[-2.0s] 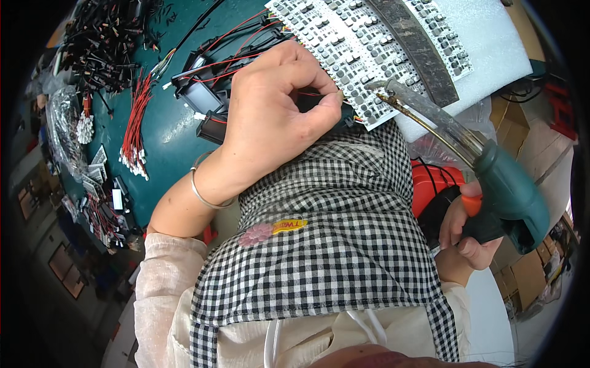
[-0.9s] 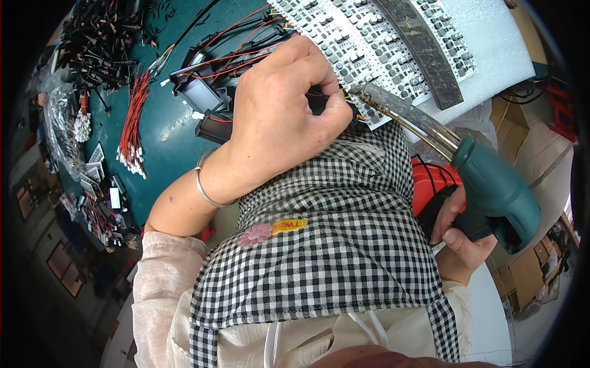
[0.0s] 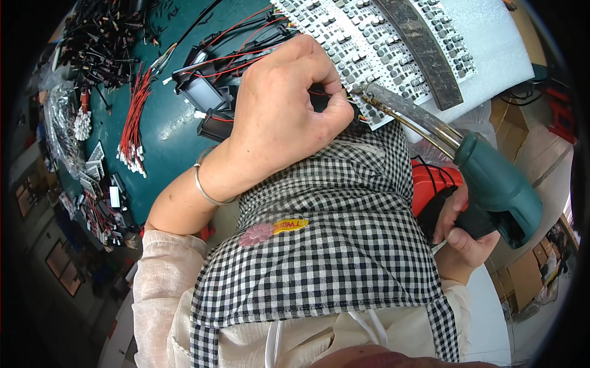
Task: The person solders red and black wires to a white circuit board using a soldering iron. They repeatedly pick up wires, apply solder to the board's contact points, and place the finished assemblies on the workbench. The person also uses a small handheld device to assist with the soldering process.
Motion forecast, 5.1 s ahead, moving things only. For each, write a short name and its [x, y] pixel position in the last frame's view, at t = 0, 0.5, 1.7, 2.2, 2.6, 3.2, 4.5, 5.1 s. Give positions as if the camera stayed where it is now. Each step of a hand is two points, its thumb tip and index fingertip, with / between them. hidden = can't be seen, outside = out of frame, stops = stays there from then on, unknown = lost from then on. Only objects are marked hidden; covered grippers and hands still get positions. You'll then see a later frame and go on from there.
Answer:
green soldering gun: [491, 178] [518, 176] [531, 168] [533, 157] [538, 151] [544, 125] hidden [557, 98]
black rectangular plastic housing: hidden hidden hidden hidden hidden outside [465, 110] [452, 127]
red and black wire with white plug: [320, 93] [321, 92] [309, 109] [286, 110] [287, 120] stops
left hand: [329, 90]/[327, 90] [331, 90]/[329, 89] [269, 134]/[280, 116] [237, 134]/[241, 117] outside outside [140, 130]/[132, 134] [129, 154]/[129, 154]
right hand: [453, 227]/[464, 186] [477, 237]/[479, 169] [484, 234]/[492, 153] [489, 218]/[499, 144] [493, 214]/[503, 140] [499, 194]/[505, 113] [473, 138]/[517, 73] [462, 155]/[509, 74]

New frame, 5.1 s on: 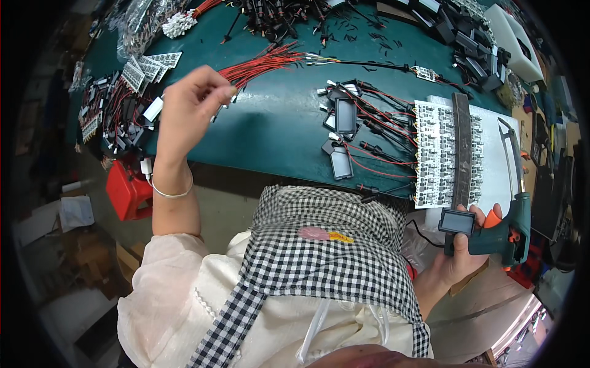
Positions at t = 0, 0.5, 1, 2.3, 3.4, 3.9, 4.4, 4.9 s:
green soldering gun: [518, 221] [515, 222] [513, 221] [512, 232] [496, 223] [489, 216] [483, 262] [462, 278]
black rectangular plastic housing: [456, 222] [455, 226] [455, 231] [453, 233] [435, 215] hidden hidden hidden
red and black wire with white plug: [224, 99] [281, 117] [431, 206] [442, 220] [435, 222] [422, 216] [408, 204] [395, 192]
left hand: [228, 90]/[227, 90] [276, 114]/[273, 106] [414, 195]/[416, 195] [431, 214]/[431, 211] [424, 216]/[425, 210] [423, 204]/[421, 202] [404, 190]/[403, 187] [403, 186]/[402, 187]
right hand: [461, 233]/[496, 206] [462, 239]/[496, 208] [465, 246]/[494, 209] [463, 250]/[494, 214] [441, 234]/[474, 204] [423, 226]/[462, 201] [444, 286]/[461, 252] [432, 301]/[442, 276]

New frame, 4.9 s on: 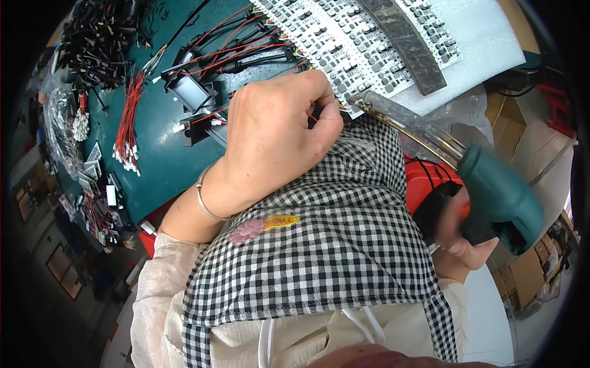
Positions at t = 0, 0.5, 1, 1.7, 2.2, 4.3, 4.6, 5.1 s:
green soldering gun: [493, 187] [483, 194] [517, 183] [514, 172] [509, 182] [501, 166] [505, 165] [548, 171]
red and black wire with white plug: [315, 118] [320, 117] [321, 116] [333, 104] [336, 104] [317, 102] [317, 101] [332, 100]
left hand: [323, 103]/[320, 105] [324, 103]/[322, 105] [325, 102]/[321, 105] [324, 107]/[326, 98] [325, 99]/[327, 90] [319, 97]/[319, 98] stops
right hand: [453, 242]/[465, 188] [434, 237]/[466, 187] [469, 244]/[477, 170] [463, 236]/[472, 161] [460, 243]/[473, 169] [461, 226]/[474, 175] [463, 234]/[470, 165] [488, 222]/[512, 141]

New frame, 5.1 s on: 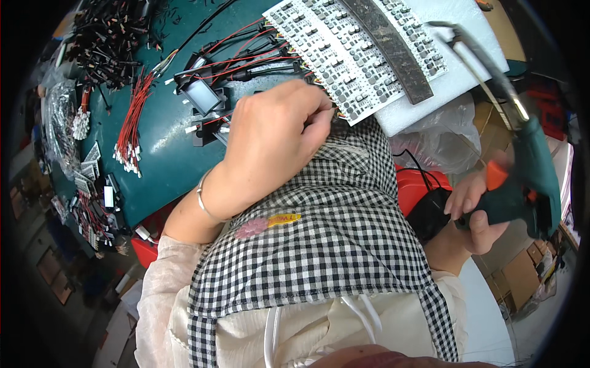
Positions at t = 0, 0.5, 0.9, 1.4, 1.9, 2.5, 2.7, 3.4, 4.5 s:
green soldering gun: [535, 166] outside outside outside outside outside outside outside hidden
white circuit board panel: [355, 48] [355, 48] [351, 41] [349, 37] [352, 44] [353, 39] [355, 37] [321, 54] [345, 134]
circuit board strip with wired housings: [313, 63] [313, 63] [322, 62] [312, 65] [323, 68] [319, 65] [321, 63] [262, 88] [279, 150]
dark flat metal bar: [392, 44] [392, 44] [359, 18] [363, 14] [367, 16] [372, 14] [375, 13] outside outside
black rectangular plastic housing: hidden hidden [261, 130] [263, 139] [270, 140] [269, 139] [268, 138] [234, 151] hidden
black rectangular plastic housing: [222, 134] [222, 134] [222, 134] [235, 151] [243, 156] [243, 159] [240, 159] [207, 175] hidden
red and black wire with white plug: [332, 112] [305, 116] [300, 119] [304, 131] [310, 131] [307, 129] [306, 127] [252, 150] hidden
left hand: [321, 112]/[320, 106] [250, 141]/[255, 125] [279, 9]/[274, 7] [294, 28]/[299, 29] [308, 34]/[314, 26] [305, 32]/[312, 19] [307, 30]/[313, 19] [260, 54]/[267, 38] [261, 155]/[264, 114]
right hand: [481, 217]/[499, 144] [389, 38]/[426, 11] [363, 34]/outside [368, 35]/outside [370, 36]/outside [374, 36]/outside [376, 34]/outside [419, 15]/outside [430, 106]/[424, 19]

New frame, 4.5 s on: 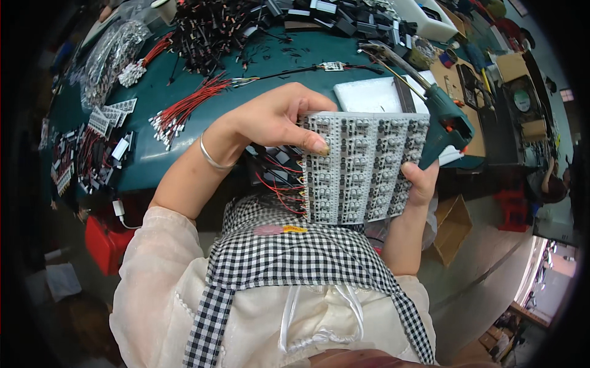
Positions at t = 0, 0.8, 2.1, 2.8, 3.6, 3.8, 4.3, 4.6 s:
green soldering gun: [444, 109] [444, 109] [444, 109] [471, 109] [465, 127] [490, 117] [460, 87] [492, 100]
white circuit board panel: [361, 167] [363, 178] [386, 151] [364, 123] [339, 106] [343, 112] stops
circuit board strip with wired housings: [318, 169] [321, 181] [105, 111] [101, 114] stops
blue-handled needle-nose pliers: hidden hidden hidden hidden [441, 110] [441, 110] [441, 110] [457, 109]
left hand: [331, 154]/[329, 141] [335, 171]/[332, 152] [88, 90]/[90, 96] [246, 116]/[254, 95] [308, 108]/[302, 102] [312, 119]/[305, 110] [305, 125]/[298, 115] [310, 126]/[301, 114]
right hand: [405, 166]/[413, 123] [406, 177]/[415, 125] [420, 153]/[439, 122] [446, 133]/[472, 122] [428, 140]/[448, 132] [454, 129]/[472, 125] [441, 118]/[456, 100] [470, 131]/[485, 122]

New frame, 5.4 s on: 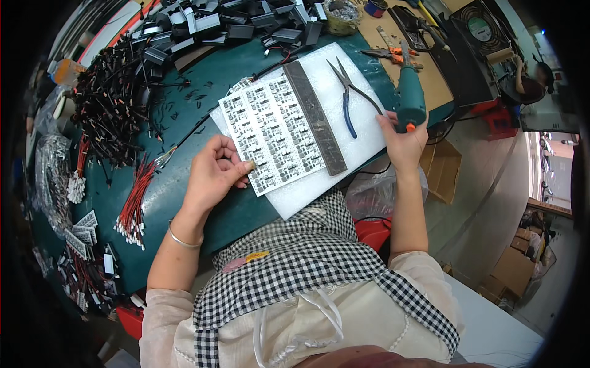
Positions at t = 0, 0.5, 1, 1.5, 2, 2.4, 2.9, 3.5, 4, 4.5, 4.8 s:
green soldering gun: [410, 94] [420, 104] [354, 111] [352, 96] [376, 97] [340, 115] [400, 112] [411, 119] [317, 113] [297, 113] [299, 114]
white circuit board panel: [274, 133] [285, 140] [277, 148] [288, 140] [264, 155] [282, 148] [264, 144] stops
dark flat metal bar: [315, 117] [315, 117] [327, 123] [328, 117] [326, 122] [296, 128] [284, 114] stops
white foam pad: [306, 131] [308, 139] [286, 154] [269, 148] stops
blue-handled needle-nose pliers: [350, 92] [352, 108] [323, 105] stops
black connector cable: hidden hidden hidden hidden hidden hidden hidden [118, 139] [264, 178] [271, 183] [273, 182]
left hand: [251, 161]/[239, 152] [260, 166]/[248, 151] [270, 191]/[252, 158] [306, 194]/[298, 152] [270, 222]/[273, 166] [303, 209]/[296, 154] [165, 151]/[158, 145] [111, 126]/[111, 121] [266, 182]/[266, 164] [271, 188]/[265, 174] [274, 187]/[265, 174]
right hand: [381, 117]/[406, 104] [386, 127]/[407, 119] [336, 146]/[370, 114] [339, 136]/[362, 99] [340, 135]/[367, 112] [323, 149]/[350, 110] [360, 151]/[384, 119] [366, 166]/[391, 124] [294, 172]/[295, 147] [286, 173]/[288, 156] [288, 172]/[288, 158]

